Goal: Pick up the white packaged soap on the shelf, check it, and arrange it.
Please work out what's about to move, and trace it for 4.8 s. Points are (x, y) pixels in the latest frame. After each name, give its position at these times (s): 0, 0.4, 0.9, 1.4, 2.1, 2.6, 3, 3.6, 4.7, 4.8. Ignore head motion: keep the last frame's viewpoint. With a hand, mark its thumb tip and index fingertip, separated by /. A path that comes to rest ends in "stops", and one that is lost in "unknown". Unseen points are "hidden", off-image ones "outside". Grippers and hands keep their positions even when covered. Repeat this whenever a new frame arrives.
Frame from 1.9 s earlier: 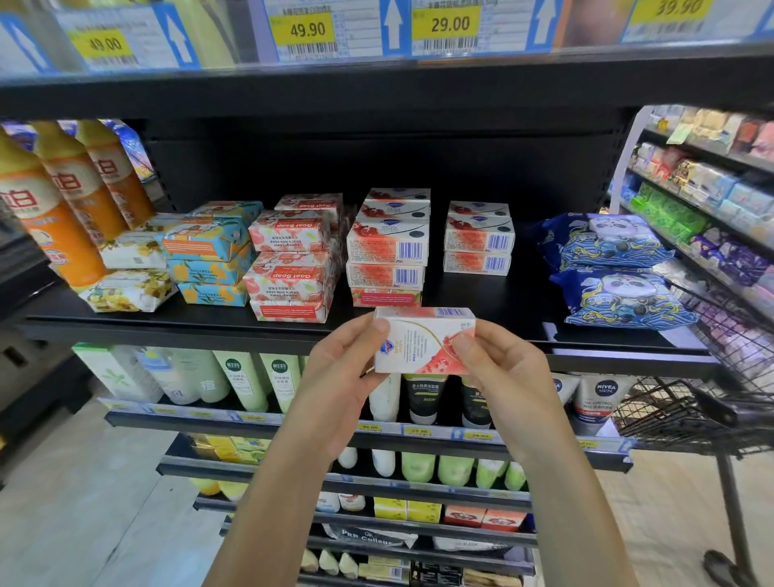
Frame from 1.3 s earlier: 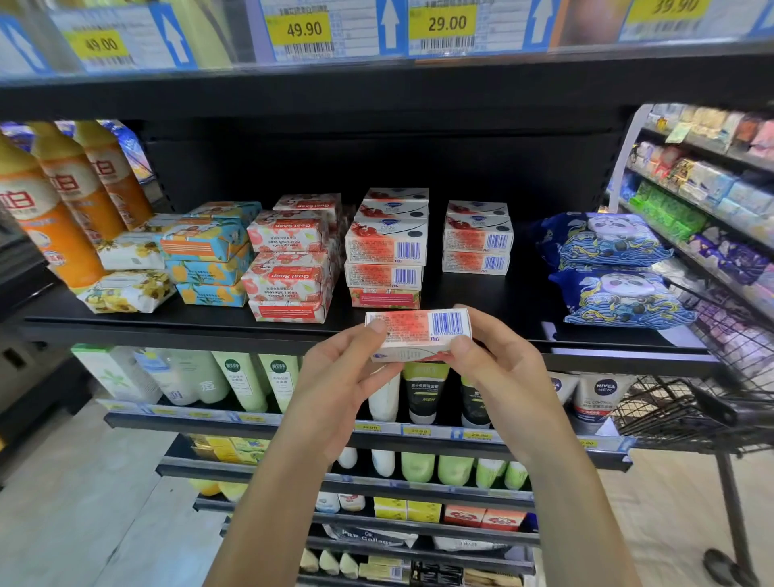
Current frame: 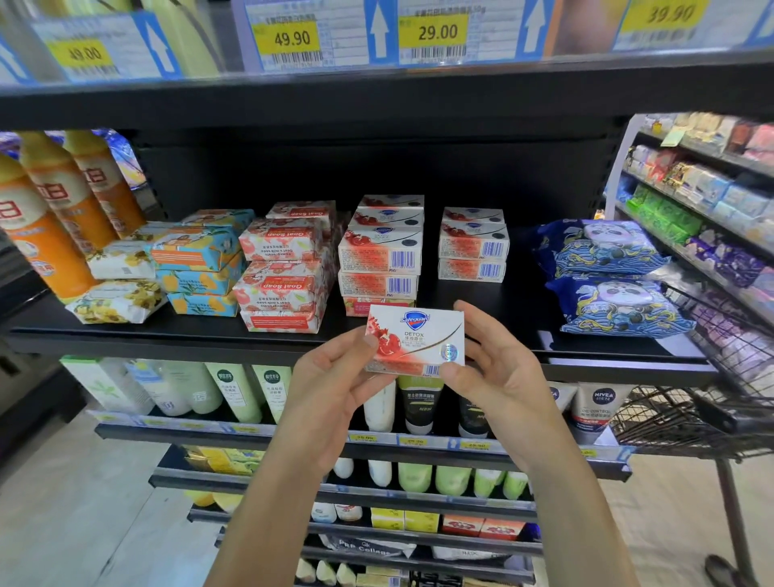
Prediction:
white pomegranate soap box: (415, 340) (419, 316) (403, 201) (386, 185) (391, 190) stops
white pomegranate soap box: (474, 241) (474, 241) (474, 241) (474, 241) (462, 236) (464, 240) (481, 264) (439, 342) (433, 359) (432, 358)
left hand: (374, 342)/(389, 332) (374, 321)/(378, 306) (394, 366)/(392, 331) (391, 362)/(390, 333) (393, 365)/(392, 333) (393, 364)/(392, 332) (393, 364)/(394, 334) (391, 344)/(406, 334) (374, 337)/(406, 344) (376, 338)/(407, 350)
right hand: (434, 371)/(453, 309) (429, 355)/(447, 284) (408, 223)/(431, 195) (391, 197)/(410, 185) (449, 248)/(479, 224) (460, 260)/(494, 235) (475, 292)/(528, 247) (439, 376)/(476, 304) (465, 371)/(467, 332) (465, 375)/(468, 332)

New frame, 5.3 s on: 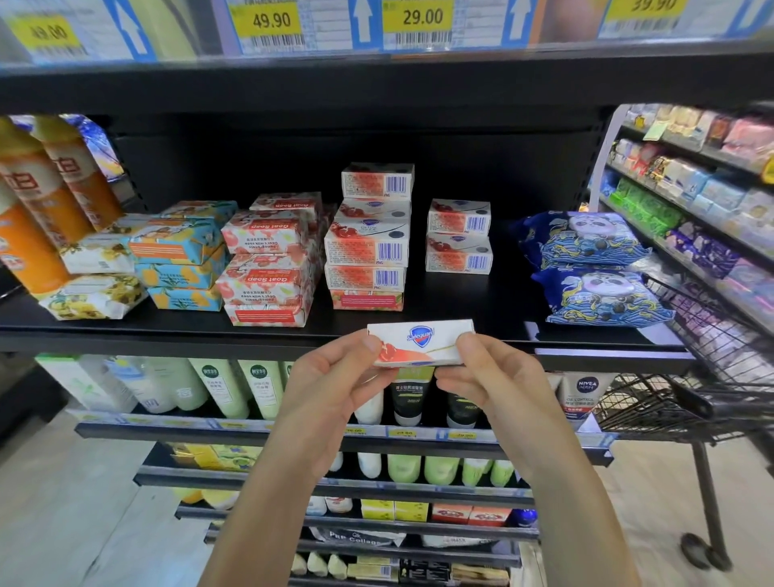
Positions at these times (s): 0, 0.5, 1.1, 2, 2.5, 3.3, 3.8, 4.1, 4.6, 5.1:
white pomegranate soap box: (421, 344) (420, 343) (414, 348) (420, 350) (419, 349) (415, 360) (408, 352) (403, 312) (376, 198) (374, 192)
left hand: (375, 342)/(392, 338) (370, 332)/(385, 321) (375, 350)/(384, 335) (370, 336)/(398, 346) (378, 350)/(391, 342) (369, 352)/(392, 355) (368, 358)/(369, 335) (373, 354)/(360, 311) (373, 360)/(376, 322) (375, 360)/(377, 324)
right hand: (462, 344)/(441, 335) (457, 362)/(450, 322) (448, 353)/(446, 321) (455, 367)/(455, 323) (464, 341)/(449, 334) (450, 397)/(454, 333) (423, 388)/(443, 306) (422, 345)/(444, 273) (390, 211)/(412, 171) (388, 203)/(414, 171)

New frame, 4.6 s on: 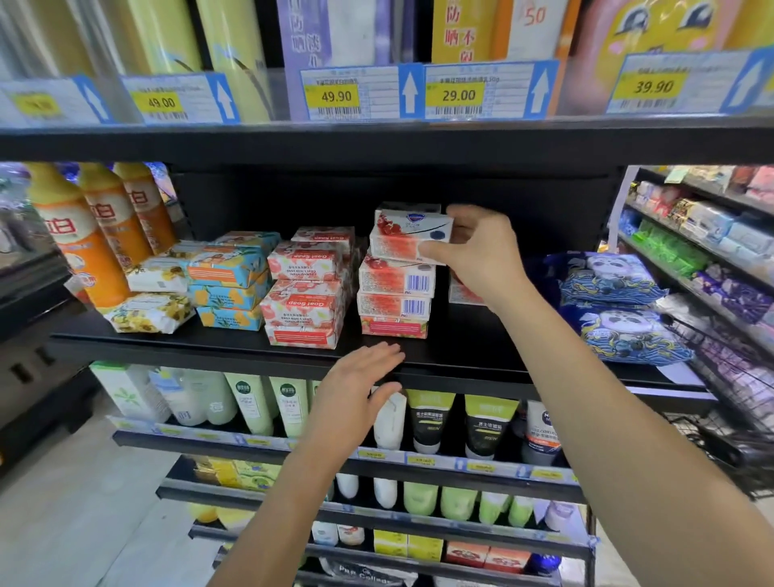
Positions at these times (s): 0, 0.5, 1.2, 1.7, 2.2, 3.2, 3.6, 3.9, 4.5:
white pomegranate soap box: (463, 290) (463, 290) (477, 284) (478, 288) (486, 338) (453, 359) stops
left hand: (399, 384)/(403, 348) (401, 384)/(403, 350) (399, 385)/(403, 352) (400, 384)/(403, 351) (402, 381)/(405, 349) (415, 369)/(408, 340) (394, 346)/(422, 351) (403, 351)/(422, 353) (409, 362)/(408, 338)
right hand: (421, 247)/(442, 212) (418, 240)/(442, 211) (471, 300)/(487, 278) (474, 307)/(504, 282) (480, 366)/(522, 319) (476, 368)/(474, 356) (479, 376)/(480, 344) (477, 379)/(480, 339) (494, 359)/(468, 357)

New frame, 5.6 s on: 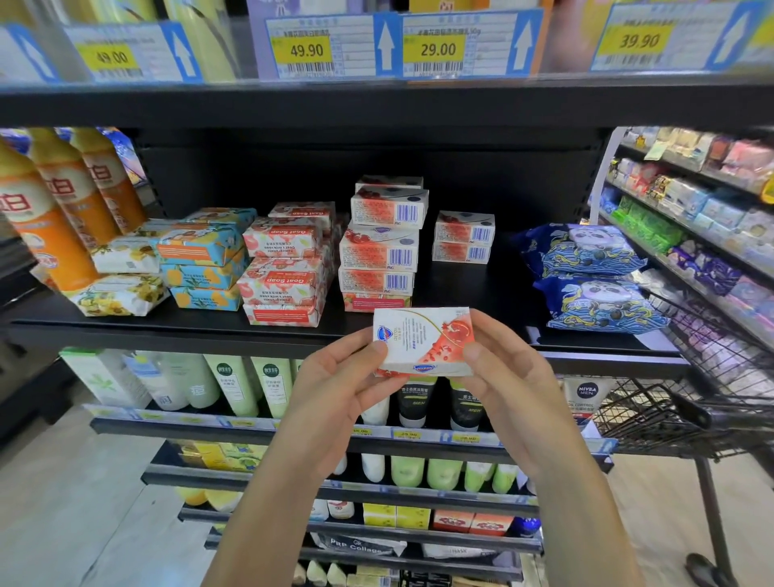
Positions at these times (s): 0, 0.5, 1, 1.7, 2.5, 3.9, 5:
white pomegranate soap box: (422, 341) (431, 351) (427, 348) (429, 352) (417, 347) (384, 221) (385, 223)
left hand: (385, 346)/(393, 330) (394, 363)/(393, 331) (379, 335)/(403, 346) (391, 350)/(387, 326) (378, 340)/(392, 337) (400, 358)/(386, 329) (398, 354)/(386, 322)
right hand: (461, 346)/(461, 315) (465, 352)/(458, 337) (455, 369)/(460, 327) (468, 344)/(446, 341) (443, 378)/(456, 318) (401, 232)/(419, 205) (458, 234)/(481, 223)

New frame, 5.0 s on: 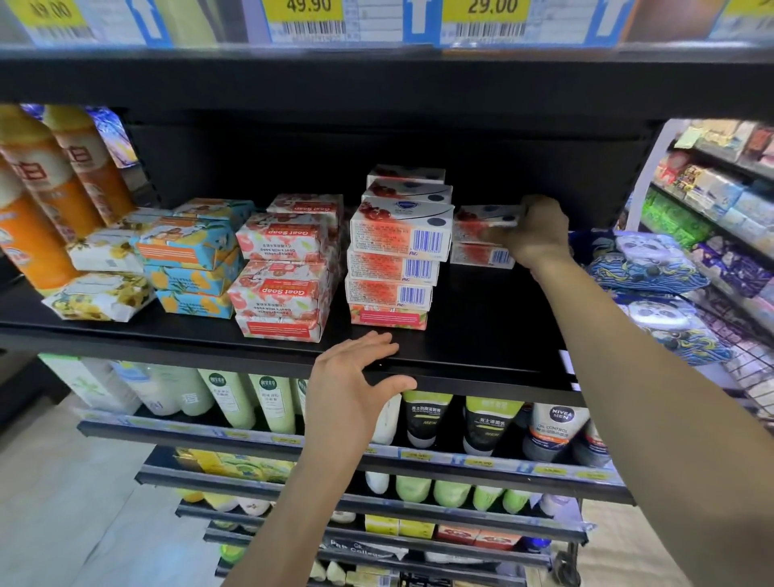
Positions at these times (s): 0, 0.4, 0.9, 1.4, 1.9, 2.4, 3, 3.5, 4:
white pomegranate soap box: (486, 224) (517, 229) (491, 337) (442, 367) (450, 373) (442, 369) (444, 381) stops
left hand: (411, 378)/(398, 339) (413, 380)/(397, 341) (425, 352)/(413, 328) (407, 374)/(412, 353) (413, 375)/(422, 347) (391, 363)/(414, 363) (394, 382)/(395, 351) (381, 367)/(412, 369) (401, 392)/(410, 363)
right hand: (481, 235)/(508, 222) (501, 249)/(557, 205) (492, 382)/(541, 306) (493, 376)/(485, 340) (496, 380)/(480, 348) (484, 400)/(486, 344) (489, 385)/(471, 366) (487, 417)/(486, 350) (496, 391)/(481, 356)

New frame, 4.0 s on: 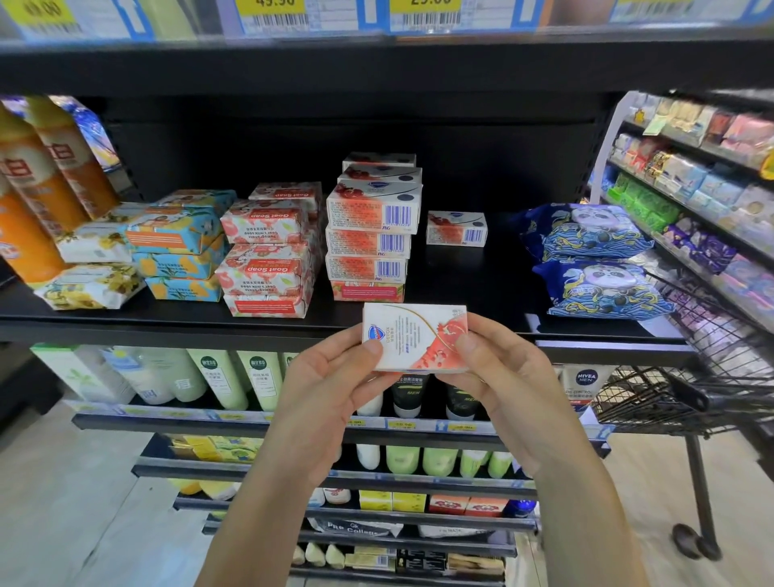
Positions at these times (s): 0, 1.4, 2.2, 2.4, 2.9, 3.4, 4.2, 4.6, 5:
white pomegranate soap box: (415, 338) (418, 347) (414, 351) (404, 350) (379, 323) (371, 309) stops
left hand: (378, 348)/(386, 327) (375, 351)/(380, 334) (370, 347)/(372, 337) (361, 353)/(362, 337) (325, 332)/(322, 310) (326, 361)/(310, 326) (331, 352)/(310, 323) stops
right hand: (460, 340)/(450, 317) (469, 342)/(442, 339) (448, 388)/(455, 324) (433, 390)/(447, 321) (397, 357)/(414, 294) (386, 328)/(388, 282) (448, 260)/(462, 234) (445, 243)/(483, 215) (445, 244)/(463, 226)

